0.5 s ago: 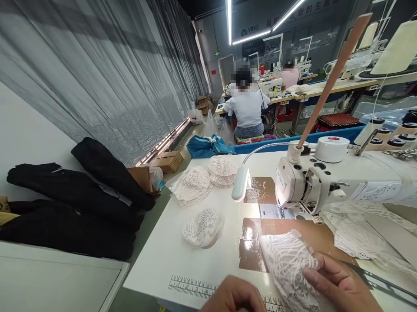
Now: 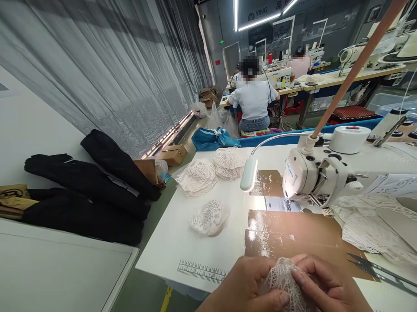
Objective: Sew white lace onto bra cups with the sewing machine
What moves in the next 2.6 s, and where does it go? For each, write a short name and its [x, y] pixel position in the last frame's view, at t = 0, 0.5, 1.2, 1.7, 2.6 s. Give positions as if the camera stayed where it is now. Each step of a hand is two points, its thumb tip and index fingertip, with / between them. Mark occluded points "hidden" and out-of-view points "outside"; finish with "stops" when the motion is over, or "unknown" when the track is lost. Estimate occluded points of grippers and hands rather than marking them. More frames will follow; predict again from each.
bra cup with white lace: [284, 284] [288, 291] [298, 282] [267, 204] [278, 219]
left hand: [291, 304]/[292, 293] [286, 282]/[282, 288] [301, 272]/[287, 272] [270, 212]/[271, 220] [288, 218]/[294, 215]

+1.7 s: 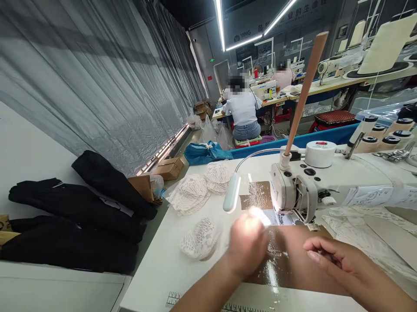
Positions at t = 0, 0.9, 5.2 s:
bra cup with white lace: [257, 221] [271, 236] [214, 242]
bra cup with white lace: [199, 238] [199, 238] outside
left hand: [260, 230]/[261, 239] [280, 235]/[286, 230] outside
right hand: [309, 251]/[305, 256] [307, 243]/[283, 233] outside/[290, 282]

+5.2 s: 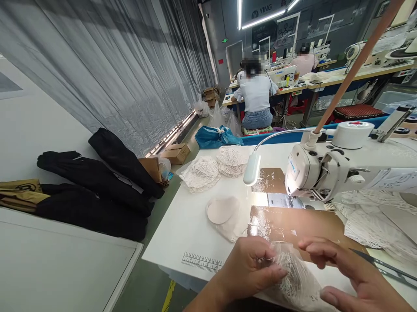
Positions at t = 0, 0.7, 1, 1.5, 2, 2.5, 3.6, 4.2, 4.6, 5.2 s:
bra cup with white lace: [291, 277] [286, 278] [287, 277] [293, 269] [298, 268] [290, 254] [280, 217] [277, 201] [275, 200] [284, 249]
left hand: [288, 275]/[272, 276] [284, 270]/[275, 254] [289, 270]/[279, 265] [297, 255]/[288, 257] [304, 262]/[297, 258] [277, 222]/[269, 232] [292, 216]/[297, 215] [286, 207]/[291, 206] [281, 207]/[287, 200] [278, 226]/[286, 217]
right hand: [313, 285]/[299, 250] [291, 259]/[306, 278] [290, 257]/[300, 273] [294, 246]/[311, 266] [301, 248]/[310, 263] [312, 235]/[305, 242] [317, 227]/[291, 214] [317, 223]/[292, 210] [313, 224]/[292, 215] [302, 237]/[295, 239]

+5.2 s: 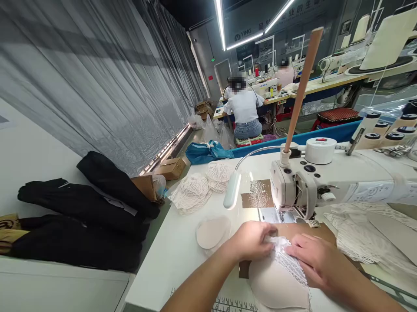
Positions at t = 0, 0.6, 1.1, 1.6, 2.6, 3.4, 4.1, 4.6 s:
bra cup with white lace: [279, 274] [276, 265] [285, 267] [274, 256] [263, 234] [266, 234] [264, 232] [263, 231]
left hand: [270, 248]/[277, 235] [258, 223]/[253, 220] [286, 252]/[290, 237] [277, 240]/[281, 220] [242, 228]/[248, 216] [273, 239]/[271, 245] [277, 253]/[287, 247] [280, 252]/[289, 245]
right hand: [296, 257]/[290, 260] [302, 253]/[297, 261] [307, 245]/[287, 237] [304, 237]/[287, 232] [303, 237]/[287, 234] [303, 246]/[285, 240] [309, 256]/[293, 256] [305, 252]/[289, 250]

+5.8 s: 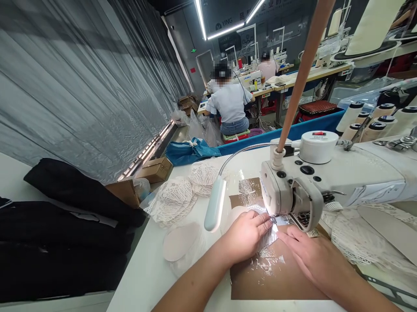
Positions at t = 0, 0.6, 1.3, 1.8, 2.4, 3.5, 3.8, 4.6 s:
bra cup with white lace: [254, 225] [251, 219] [257, 249] [264, 256] [264, 257] [261, 238] [259, 229] [255, 222]
left hand: [265, 236]/[274, 223] [262, 236]/[274, 224] [264, 237]/[257, 238] [266, 245]/[261, 246] [268, 253]/[278, 233] [269, 245]/[277, 228] [269, 240]/[275, 225] [274, 251]/[276, 240]
right hand: [297, 242]/[278, 236] [300, 241]/[276, 226] [294, 240]/[277, 226] [299, 242]/[277, 227] [301, 247]/[277, 232] [299, 242]/[278, 229] [299, 244]/[276, 231] [296, 245]/[274, 234]

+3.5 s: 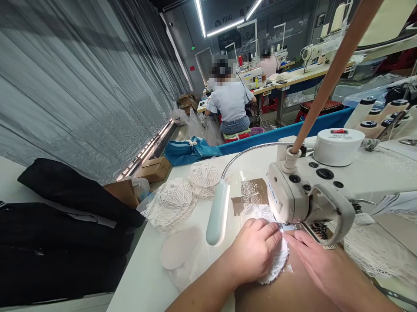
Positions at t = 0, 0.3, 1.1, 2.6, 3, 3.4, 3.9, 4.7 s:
bra cup with white lace: [267, 244] [264, 235] [260, 226] [262, 230] [259, 225] [258, 223] [259, 224] [263, 230]
left hand: [276, 252]/[284, 234] [275, 247]/[282, 231] [282, 260]/[284, 248] [265, 266]/[275, 248] [273, 253]/[277, 251] [272, 247]/[276, 246] [276, 251]/[273, 257] [274, 254]/[269, 255]
right hand: [309, 249]/[284, 235] [308, 251]/[282, 237] [306, 252]/[281, 240] [303, 246]/[285, 233] [290, 251]/[279, 243] [289, 246]/[292, 261] [285, 252]/[288, 263] [296, 271]/[285, 270]

